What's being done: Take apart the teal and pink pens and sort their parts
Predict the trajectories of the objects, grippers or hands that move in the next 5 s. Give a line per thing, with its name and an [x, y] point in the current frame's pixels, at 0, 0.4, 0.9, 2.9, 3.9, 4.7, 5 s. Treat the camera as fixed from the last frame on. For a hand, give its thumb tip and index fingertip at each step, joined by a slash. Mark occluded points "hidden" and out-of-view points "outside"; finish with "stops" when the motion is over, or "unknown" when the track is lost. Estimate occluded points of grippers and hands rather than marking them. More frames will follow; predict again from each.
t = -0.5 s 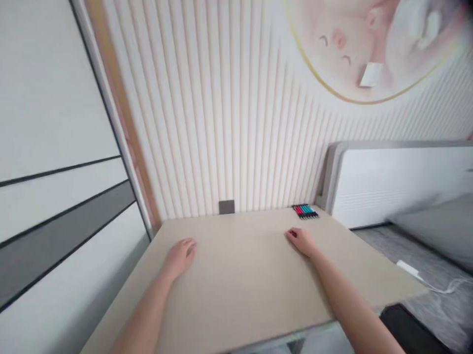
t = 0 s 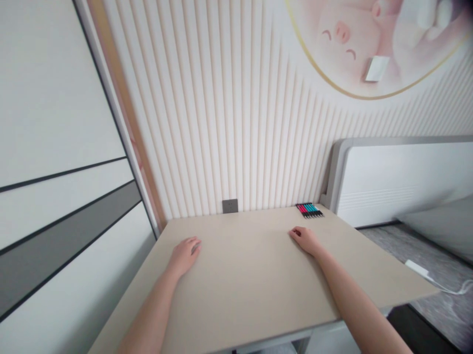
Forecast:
bunch of teal and pink pens: [309, 209] [309, 209] [309, 209] [297, 207] [231, 229] [230, 234] [229, 235]
left hand: [199, 247]/[201, 243] [199, 247]/[200, 243] [199, 248]/[201, 244] [204, 243]/[207, 241] [232, 234]/[233, 225] [224, 244]/[230, 240] [222, 245]/[230, 240]
right hand: [291, 233]/[291, 236] [291, 234]/[292, 236] [292, 234]/[292, 236] [299, 210]/[299, 210] [238, 235]/[231, 224] [245, 241]/[242, 239] [243, 242]/[241, 242]

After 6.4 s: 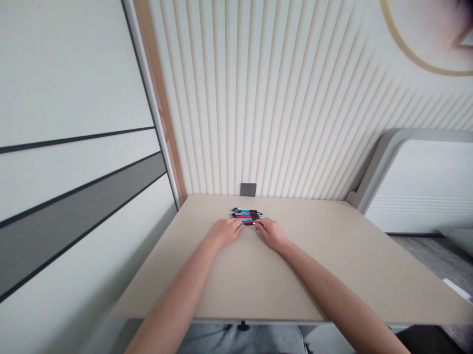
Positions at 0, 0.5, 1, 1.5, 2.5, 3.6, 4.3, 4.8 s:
silver pen tip: [255, 223] [272, 214] [280, 222] stops
black pen grip section: [251, 226] [251, 226] [251, 229] [250, 229] [254, 229] [258, 225] stops
right hand: [256, 224]/[253, 226] [274, 217]/[270, 217] [285, 225]/[278, 226] [285, 227]/[279, 214] [256, 230]/[256, 228] [262, 226]/[263, 230] [261, 229]/[259, 229] [262, 229]/[259, 227]

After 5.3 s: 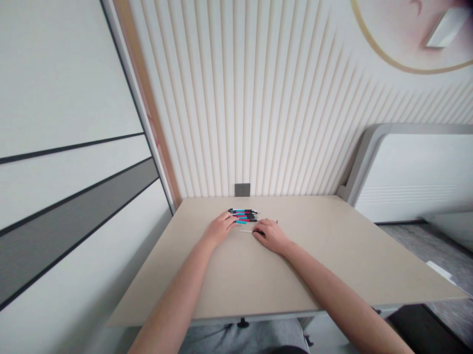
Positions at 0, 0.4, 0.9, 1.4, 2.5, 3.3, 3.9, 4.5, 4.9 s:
teal pen barrel: [241, 222] [246, 232] [246, 228] [243, 226] [244, 225] [243, 226] [242, 227] [237, 226] [237, 221]
black pen grip section: [257, 232] [256, 233] [257, 231] [258, 231] [258, 226] [262, 228] [266, 228] [263, 231] [268, 225]
left hand: [237, 224]/[239, 221] [245, 231]/[249, 226] [243, 228]/[241, 226] [239, 225]/[236, 227] [243, 228]/[242, 230] [241, 230]/[240, 232] [244, 237]/[236, 241] [235, 230]/[239, 225] [239, 230]/[244, 226]
right hand: [255, 233]/[254, 233] [252, 234]/[250, 233] [253, 234]/[251, 233] [257, 233]/[254, 231] [260, 228]/[254, 225] [260, 228]/[257, 228] [261, 228]/[263, 230] [259, 233]/[259, 236] [266, 225]/[267, 228]

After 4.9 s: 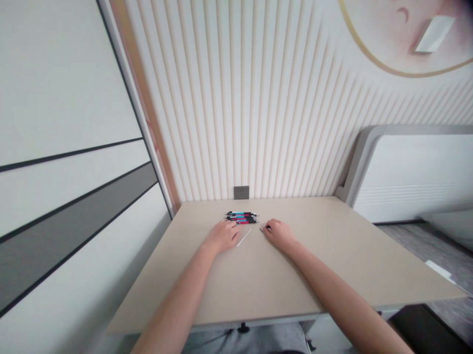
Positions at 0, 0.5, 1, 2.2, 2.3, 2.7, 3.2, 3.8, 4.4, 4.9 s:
teal pen barrel: [236, 224] hidden hidden hidden hidden hidden [234, 227] [233, 234] [231, 242] [231, 242]
pink pen barrel: hidden hidden hidden hidden hidden hidden [242, 222] [242, 222] [242, 220] [252, 213]
black pen grip section: hidden hidden hidden hidden hidden hidden hidden hidden [252, 221] [262, 217]
left hand: [239, 233]/[243, 229] [246, 240]/[243, 242] [247, 237]/[243, 240] [251, 242]/[252, 237] [251, 242]/[253, 237] [249, 237]/[252, 232] [234, 231]/[239, 227] [240, 239]/[246, 239] [238, 237]/[243, 235] [252, 243]/[256, 236]
right hand: [265, 228]/[267, 231] [262, 230]/[263, 233] [267, 220]/[265, 213] [260, 228]/[261, 232] [260, 230]/[259, 232] [258, 235]/[257, 234] [264, 220]/[261, 222] [257, 222]/[257, 222] [256, 222]/[254, 222] [268, 219]/[265, 219]

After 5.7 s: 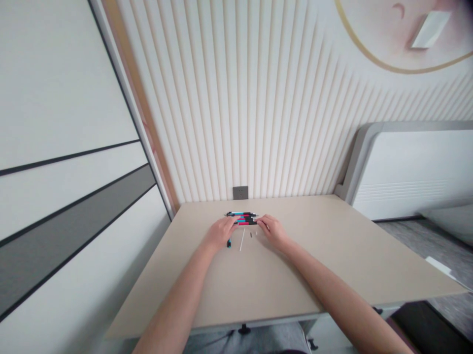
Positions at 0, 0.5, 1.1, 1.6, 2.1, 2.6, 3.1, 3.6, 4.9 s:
silver pen tip: [258, 222] [258, 224] [256, 225] [257, 224] [257, 223] [257, 219] [281, 216] [277, 221] [279, 224]
left hand: [237, 226]/[241, 219] [239, 229]/[240, 227] [237, 227]/[238, 224] [237, 228]/[237, 229] [236, 228]/[237, 229] [235, 227]/[236, 227] [236, 227]/[237, 227] [236, 228]/[238, 229] [240, 232]/[240, 230]
right hand: [258, 222]/[255, 224] [258, 221]/[258, 230] [257, 223]/[256, 233] [258, 224]/[256, 229] [257, 224]/[257, 227] [259, 221]/[256, 221] [285, 217]/[280, 217] [280, 225]/[274, 220] [258, 228]/[259, 236]

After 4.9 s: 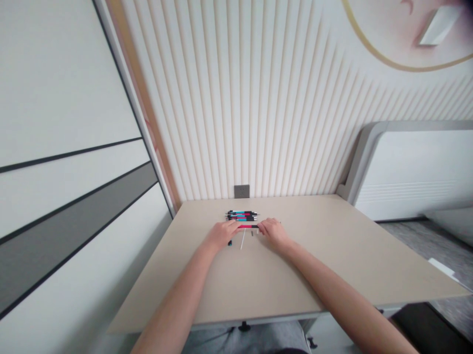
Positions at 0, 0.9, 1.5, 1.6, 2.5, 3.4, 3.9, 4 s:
pink pen barrel: [245, 226] [246, 228] [245, 226] [245, 228] [245, 225] [237, 222] stops
black pen grip section: [255, 226] [257, 227] [257, 225] [257, 227] [258, 226] [262, 224] [264, 223] [267, 221]
left hand: [241, 230]/[241, 228] [241, 230]/[240, 228] [241, 230]/[240, 228] [242, 230]/[240, 228] [236, 230]/[248, 222] [234, 226]/[239, 225] stops
right hand: [259, 226]/[260, 234] [255, 230]/[253, 225] [256, 230]/[253, 224] [256, 229]/[253, 227] [257, 228]/[254, 226] [260, 225]/[254, 222] [260, 224]/[258, 223] [262, 220]/[260, 223]

